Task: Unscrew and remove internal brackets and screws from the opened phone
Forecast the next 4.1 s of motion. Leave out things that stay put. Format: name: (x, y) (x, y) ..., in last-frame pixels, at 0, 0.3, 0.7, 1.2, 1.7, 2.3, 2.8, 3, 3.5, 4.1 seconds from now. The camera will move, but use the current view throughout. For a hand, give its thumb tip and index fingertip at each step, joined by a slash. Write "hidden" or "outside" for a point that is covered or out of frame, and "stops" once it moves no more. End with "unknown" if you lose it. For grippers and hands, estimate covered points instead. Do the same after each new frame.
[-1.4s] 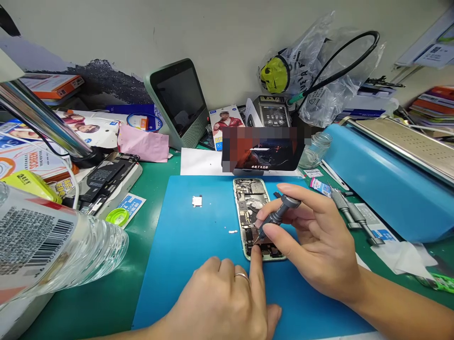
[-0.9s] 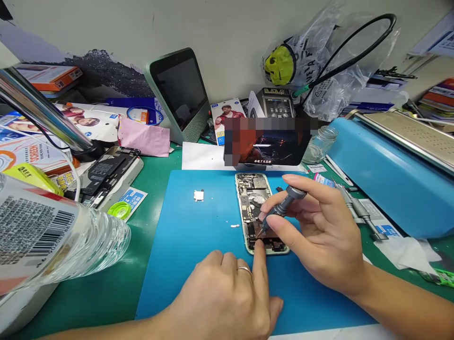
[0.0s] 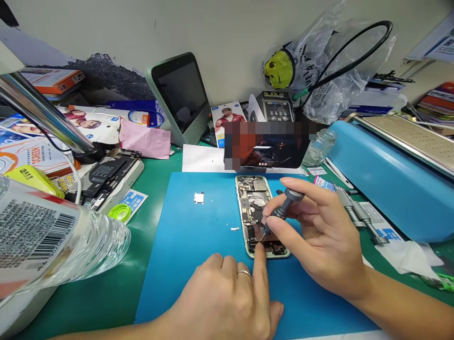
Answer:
gray precision screwdriver with long thin bit: (279, 212) (289, 209) (287, 208) (280, 211) (281, 213) (283, 212) (286, 211) (287, 209) (297, 204) (281, 216)
left hand: (271, 290)/(258, 248) (275, 288)/(263, 245) (274, 289)/(263, 245) (274, 291)/(262, 247) (273, 287)/(255, 243) (274, 289)/(256, 243) (270, 291)/(261, 240) (272, 292)/(260, 241) (274, 295)/(269, 248) (276, 302)/(269, 252)
right hand: (273, 216)/(282, 181) (279, 209)/(296, 173) (277, 208)/(290, 173) (274, 212)/(281, 181) (273, 218)/(282, 188) (275, 215)/(284, 183) (278, 214)/(290, 182) (278, 213)/(291, 179) (284, 203)/(303, 171) (269, 217)/(278, 183)

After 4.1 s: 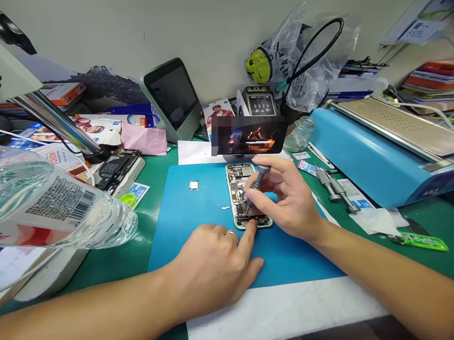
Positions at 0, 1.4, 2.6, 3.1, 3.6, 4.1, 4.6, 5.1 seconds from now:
gray precision screwdriver with long thin bit: (257, 186) (277, 187) (284, 181) (284, 181) (287, 178) (282, 180) (289, 166) (289, 164)
left hand: (259, 257)/(255, 223) (259, 264)/(251, 227) (256, 269)/(254, 227) (255, 265)/(256, 246) (267, 266)/(262, 218) (272, 262)/(258, 214) (264, 266)/(257, 216) (267, 269)/(252, 217)
right hand: (248, 190)/(252, 160) (263, 188)/(285, 160) (277, 181)/(296, 155) (275, 182)/(290, 153) (277, 190)/(302, 151) (272, 190)/(291, 153) (277, 172)/(299, 143) (279, 168)/(298, 139)

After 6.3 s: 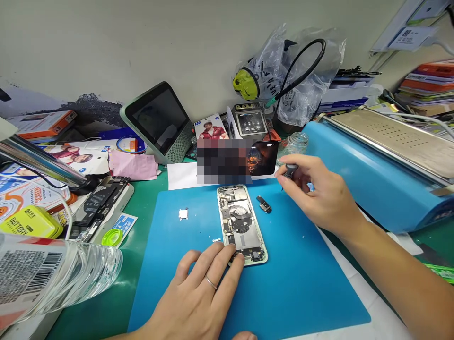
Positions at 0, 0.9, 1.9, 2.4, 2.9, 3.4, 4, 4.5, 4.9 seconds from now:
gray precision screwdriver with long thin bit: (288, 175) (284, 202) (282, 200) (280, 200) (282, 207) (278, 207) stops
left hand: (251, 320)/(243, 256) (258, 336)/(249, 272) outside/(249, 273) (260, 339)/(251, 271) (259, 338)/(251, 268) stops
right hand: (280, 178)/(278, 163) (270, 207)/(281, 216) (269, 207)/(300, 219) (272, 208)/(304, 218) (266, 208)/(290, 219) (264, 208)/(273, 206) (266, 208)/(268, 205) (268, 202)/(264, 202) (265, 203)/(260, 201)

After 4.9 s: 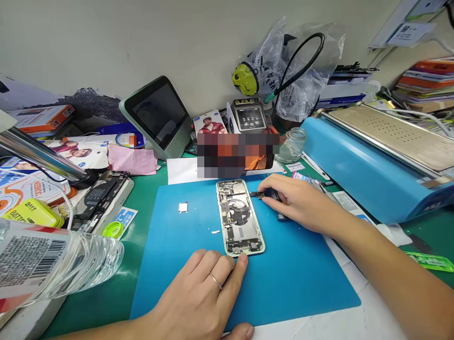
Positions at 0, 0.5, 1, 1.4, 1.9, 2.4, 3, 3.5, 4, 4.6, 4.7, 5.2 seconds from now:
gray precision screwdriver with long thin bit: (274, 197) (274, 197) (274, 197) (274, 197) (274, 197) (274, 197) (283, 209) (281, 223) (271, 229) (270, 230) (270, 230) (283, 231)
right hand: (263, 196)/(259, 195) (263, 195)/(255, 192) (264, 194)/(256, 190) (263, 195)/(254, 191) (262, 194)/(253, 190) (272, 192)/(264, 194) (272, 200)/(265, 205) (268, 217)/(264, 213) (261, 218)/(261, 216) (254, 226)/(259, 223) (255, 226)/(259, 226) (278, 235)/(274, 229)

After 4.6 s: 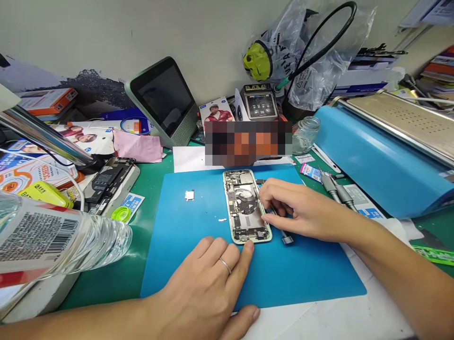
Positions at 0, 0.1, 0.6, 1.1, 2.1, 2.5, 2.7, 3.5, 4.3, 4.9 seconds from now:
gray precision screwdriver with long thin bit: (279, 219) (279, 219) (292, 222) (296, 194) stops
gray precision screwdriver with ringed grip: (330, 185) (330, 185) (330, 185) (330, 185) (330, 185) (330, 185) (330, 185) (349, 204) (422, 226) (380, 231)
left hand: (256, 302)/(256, 243) (256, 304)/(256, 244) (258, 305)/(258, 247) (257, 305)/(257, 245) (258, 305)/(257, 246) (262, 303)/(258, 245) (264, 303)/(258, 244) (266, 304)/(258, 245) (257, 302)/(258, 245) (261, 303)/(258, 246)
right hand: (263, 215)/(268, 213) (263, 216)/(267, 215) (287, 225)/(283, 219) (296, 192)/(293, 191) (304, 214)/(302, 203) (347, 209)/(348, 199) (342, 204)/(341, 198) (338, 203)/(333, 202) (427, 203)/(411, 193) (351, 229)/(372, 187)

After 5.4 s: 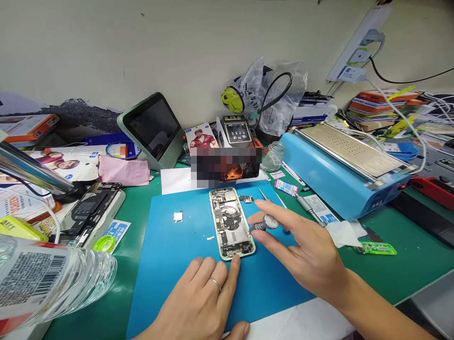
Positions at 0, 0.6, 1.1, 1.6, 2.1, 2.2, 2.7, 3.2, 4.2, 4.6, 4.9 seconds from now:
gray precision screwdriver with ringed grip: (264, 225) (273, 245) (271, 237) (234, 242) (219, 241) (219, 240) (220, 237) (213, 242) (203, 255) (204, 254) (205, 251)
left hand: (251, 313)/(242, 258) (250, 316)/(242, 261) (248, 319)/(239, 258) (246, 317)/(233, 258) (244, 316)/(233, 259) (244, 315)/(233, 259) (244, 309)/(234, 259) (244, 315)/(233, 257) (245, 316)/(230, 277) (245, 318)/(232, 269) (245, 317)/(233, 261)
right hand: (259, 227)/(252, 200) (271, 243)/(265, 220) (278, 235)/(278, 211) (245, 238)/(250, 210) (236, 243)/(233, 217) (235, 243)/(231, 219) (235, 242)/(232, 216) (235, 244)/(233, 217) (228, 251)/(220, 234) (232, 248)/(224, 229) (236, 244)/(229, 220)

